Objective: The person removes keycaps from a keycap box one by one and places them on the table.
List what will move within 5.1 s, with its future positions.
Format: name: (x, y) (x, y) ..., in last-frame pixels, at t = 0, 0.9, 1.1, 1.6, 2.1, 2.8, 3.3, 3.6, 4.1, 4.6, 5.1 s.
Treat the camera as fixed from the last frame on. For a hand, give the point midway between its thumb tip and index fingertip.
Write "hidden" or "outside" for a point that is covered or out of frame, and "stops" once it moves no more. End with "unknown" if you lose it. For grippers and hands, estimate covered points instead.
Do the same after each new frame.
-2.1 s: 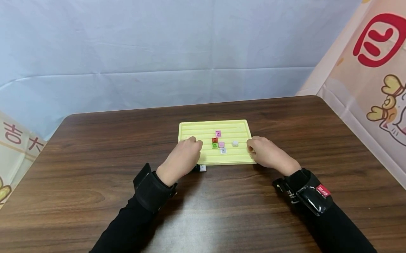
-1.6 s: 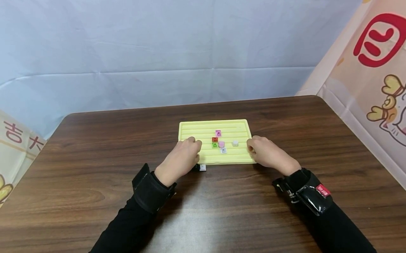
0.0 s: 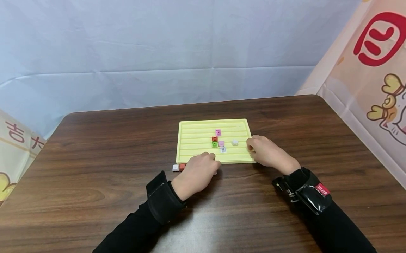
left hand: (221, 171) (220, 169) (219, 167) (218, 166) (218, 166) (214, 164) (195, 157) (184, 157) stops

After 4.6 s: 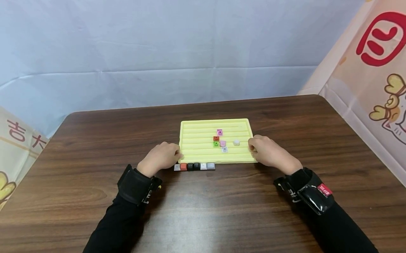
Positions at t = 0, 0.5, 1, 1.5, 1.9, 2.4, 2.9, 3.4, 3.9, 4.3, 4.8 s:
right hand: (255, 152) (256, 151) (259, 150) (254, 148) (244, 146) (231, 146) (228, 148) (229, 149) (229, 149) (233, 147) (235, 148)

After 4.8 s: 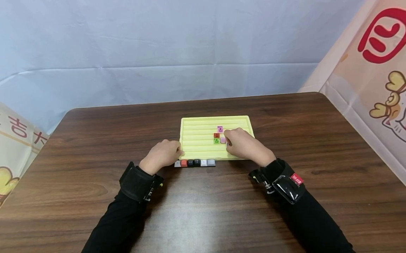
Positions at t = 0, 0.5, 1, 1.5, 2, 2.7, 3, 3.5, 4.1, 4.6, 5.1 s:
white keycap: (228, 144) (228, 144) (229, 145) (229, 146) (230, 152) (229, 163) (225, 166) (226, 167) (226, 167) (225, 166) (229, 167)
right hand: (235, 145) (232, 145) (233, 145) (234, 147) (234, 154) (231, 168) (230, 170) (233, 167) (230, 167) (231, 167) (235, 166)

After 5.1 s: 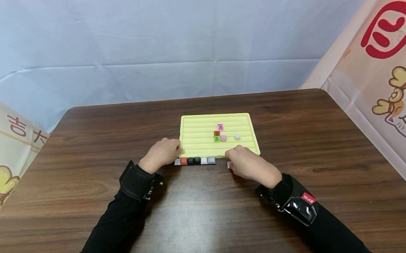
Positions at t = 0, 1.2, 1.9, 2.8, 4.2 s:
white keycap: (229, 165) (228, 163) (224, 161) (219, 160) (219, 160)
right hand: (236, 165) (239, 169) (235, 169) (232, 169) (244, 140)

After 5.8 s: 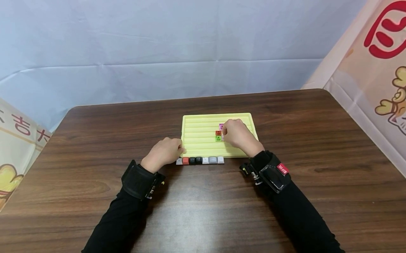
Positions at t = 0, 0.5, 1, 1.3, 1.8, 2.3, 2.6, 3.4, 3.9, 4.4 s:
light pink keycap: (223, 138) (223, 138) (223, 138) (223, 138) (224, 136) (225, 136) hidden hidden hidden (235, 161)
right hand: (231, 137) (232, 138) (231, 140) (232, 137) (232, 135) (233, 137) (237, 135) (242, 146) (243, 154) (241, 161)

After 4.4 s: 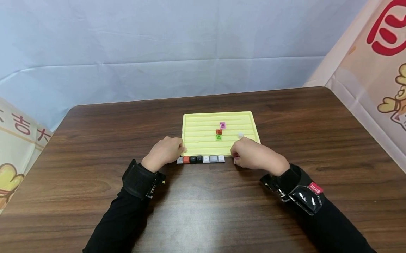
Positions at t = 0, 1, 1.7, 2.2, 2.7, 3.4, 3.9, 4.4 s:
light pink keycap: (236, 160) (234, 162) (234, 162) (232, 160) (232, 159) (229, 158) stops

